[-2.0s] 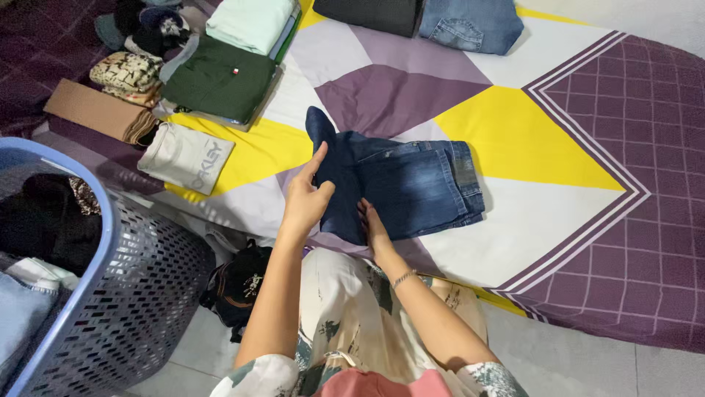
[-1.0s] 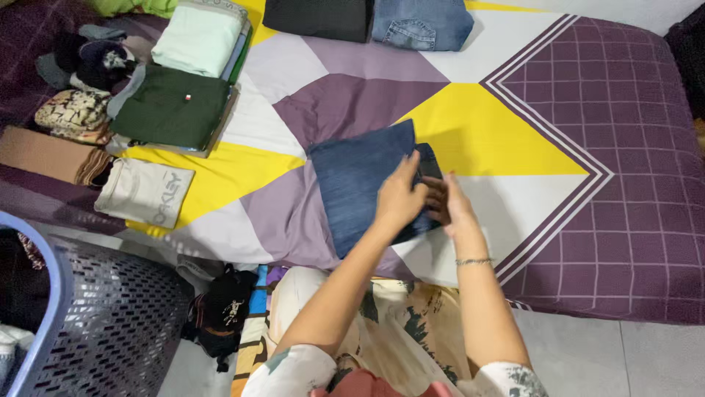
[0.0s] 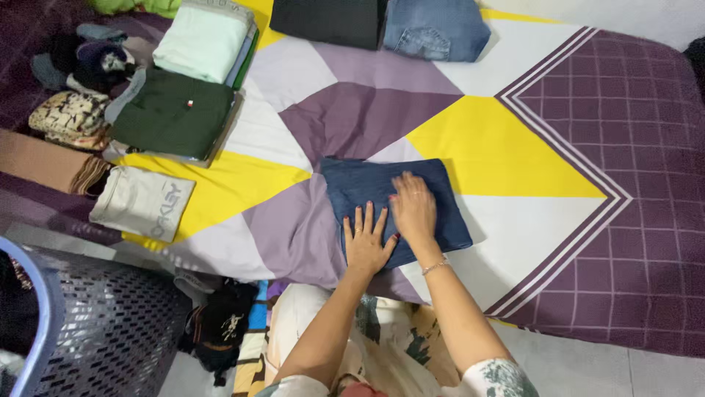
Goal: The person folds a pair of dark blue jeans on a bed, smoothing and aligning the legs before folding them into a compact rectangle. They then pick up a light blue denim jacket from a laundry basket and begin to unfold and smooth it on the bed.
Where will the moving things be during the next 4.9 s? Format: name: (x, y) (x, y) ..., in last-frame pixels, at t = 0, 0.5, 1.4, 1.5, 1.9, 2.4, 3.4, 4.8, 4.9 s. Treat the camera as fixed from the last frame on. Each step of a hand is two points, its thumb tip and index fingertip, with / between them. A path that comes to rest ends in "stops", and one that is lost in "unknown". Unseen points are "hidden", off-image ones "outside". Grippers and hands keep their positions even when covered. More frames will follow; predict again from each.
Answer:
left hand: (394, 237)/(383, 209) (384, 189)/(379, 161) (324, 156)/(325, 154) (328, 157)/(327, 159) (330, 146)/(323, 150) (381, 189)/(370, 164) (380, 207)/(373, 183) (409, 268)/(414, 272) (406, 253)/(409, 255)
right hand: (393, 200)/(397, 182) (407, 192)/(422, 170) (404, 196)/(422, 173) (405, 195)/(422, 173) (405, 194)/(423, 171) (407, 192)/(423, 170) (387, 216)/(394, 194) (456, 188)/(465, 179) (468, 188)/(478, 179)

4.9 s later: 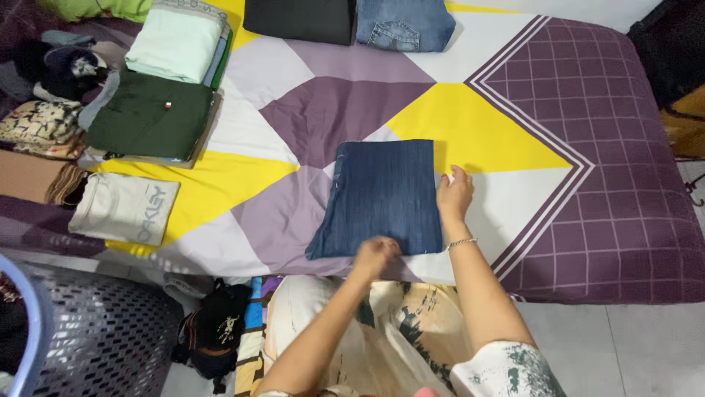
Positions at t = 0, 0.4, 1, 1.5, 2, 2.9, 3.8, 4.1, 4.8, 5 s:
dark blue jeans: (382, 198) (376, 202) (379, 210) (380, 202) (376, 194) (384, 205) (392, 100) (389, 113) (404, 19) (401, 16)
left hand: (393, 242)/(396, 244) (380, 164)/(375, 149) (357, 177)/(344, 157) (382, 210)/(379, 186) (354, 205)/(339, 182) (342, 220)/(319, 215) (352, 109)/(348, 97) (352, 119)/(348, 113) (363, 36)/(358, 24) (359, 33)/(345, 21)
right hand: (445, 174)/(454, 166) (383, 171)/(381, 154) (399, 175)/(409, 154) (385, 212)/(390, 191) (394, 206)/(403, 187) (430, 228)/(437, 226) (429, 115)/(430, 110) (425, 125)/(427, 118) (435, 47)/(441, 38) (435, 42)/(443, 37)

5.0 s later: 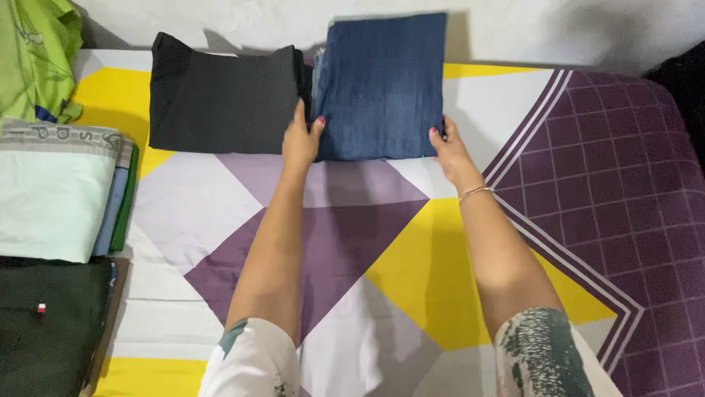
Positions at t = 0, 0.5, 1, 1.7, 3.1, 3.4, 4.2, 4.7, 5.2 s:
dark blue jeans: (382, 88) (388, 82) (391, 76) (411, 169) stops
left hand: (322, 122)/(301, 103) (323, 127)/(311, 125) (387, 137)/(376, 103) (351, 231)/(329, 206) outside outside outside unknown
right hand: (433, 126)/(443, 113) (432, 131)/(439, 117) (429, 147)/(441, 131) (440, 157)/(455, 144) outside/(368, 395) outside/(334, 395) outside/(280, 387) outside outside

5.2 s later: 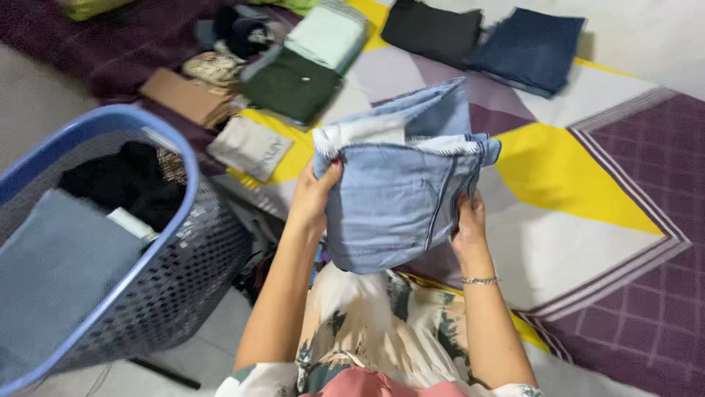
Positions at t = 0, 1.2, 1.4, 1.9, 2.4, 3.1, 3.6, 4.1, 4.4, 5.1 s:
light blue jeans: (397, 182) (435, 205) (421, 207) (427, 216) (420, 218) (448, 189) (497, 164) (500, 161) (481, 177) (491, 180)
left hand: (341, 168)/(340, 159) (393, 213)/(398, 206) (359, 232)/(359, 227) (367, 183)/(371, 196) (386, 214)/(369, 201) (367, 164)/(374, 165) (406, 157)/(420, 162) (443, 221)/(441, 195) (370, 183)/(368, 178) (464, 221)/(467, 209)
right hand: (464, 189)/(459, 178) (468, 229)/(484, 225) (463, 214)/(467, 214) (421, 243)/(420, 238) (437, 223)/(451, 220) (653, 187)/(654, 183) (488, 211)/(498, 179) (461, 214)/(476, 199) (547, 217)/(537, 216) (516, 236)/(521, 231)

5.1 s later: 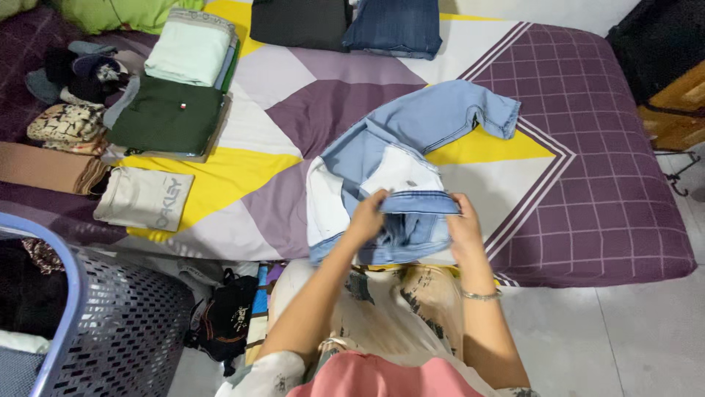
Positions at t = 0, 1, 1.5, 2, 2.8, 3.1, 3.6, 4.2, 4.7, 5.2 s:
light blue jeans: (397, 165) (415, 187) (412, 190) (407, 189) (413, 175) (413, 176) (429, 200) (432, 203) (434, 215) (432, 217)
left hand: (389, 206)/(389, 194) (402, 188)/(405, 183) (392, 215)/(397, 198) (380, 201)/(389, 193) (388, 183)/(395, 181) (420, 210)/(415, 195) (465, 283)/(476, 258) (448, 223)/(438, 220) (433, 174)/(416, 177) (442, 284)/(432, 283)
right hand: (439, 206)/(441, 200) (432, 244)/(433, 222) (459, 210)/(447, 199) (439, 227)/(429, 219) (446, 215)/(438, 209) (407, 213)/(406, 206) (444, 211)/(444, 217) (438, 209)/(436, 212) (434, 211)/(432, 212) (432, 209)/(430, 207)

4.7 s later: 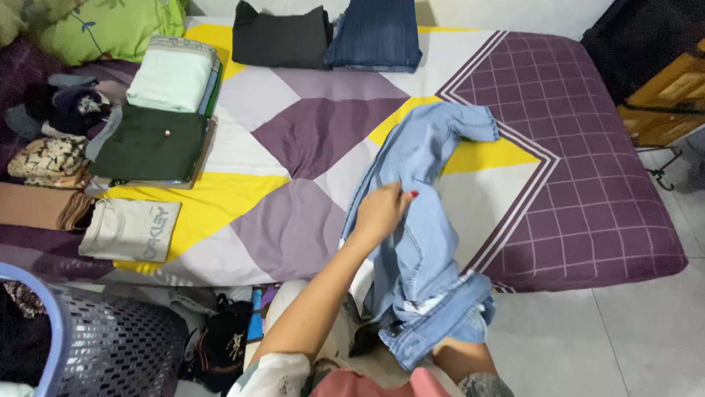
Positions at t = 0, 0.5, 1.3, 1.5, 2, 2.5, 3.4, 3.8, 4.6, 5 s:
light blue jeans: (421, 232) (419, 235) (418, 237) (421, 230) (411, 231) (370, 207) (327, 202) (324, 201) (324, 204) (320, 208)
left hand: (415, 193)/(399, 196) (431, 303)/(422, 302) (414, 254)/(408, 250) (444, 335)/(441, 297) (373, 187)/(379, 172) (233, 159)/(232, 155) (390, 227)/(384, 214) (386, 233)/(385, 228) (369, 227)/(367, 228) (354, 250)/(358, 253)
right hand: (422, 227)/(420, 228) (420, 225)/(418, 223) (405, 207)/(402, 201) (403, 205)/(400, 198) (380, 206)/(379, 192) (441, 252)/(439, 228) (430, 222)/(420, 193) (408, 232)/(407, 227) (407, 259)/(408, 244) (443, 195)/(456, 185)

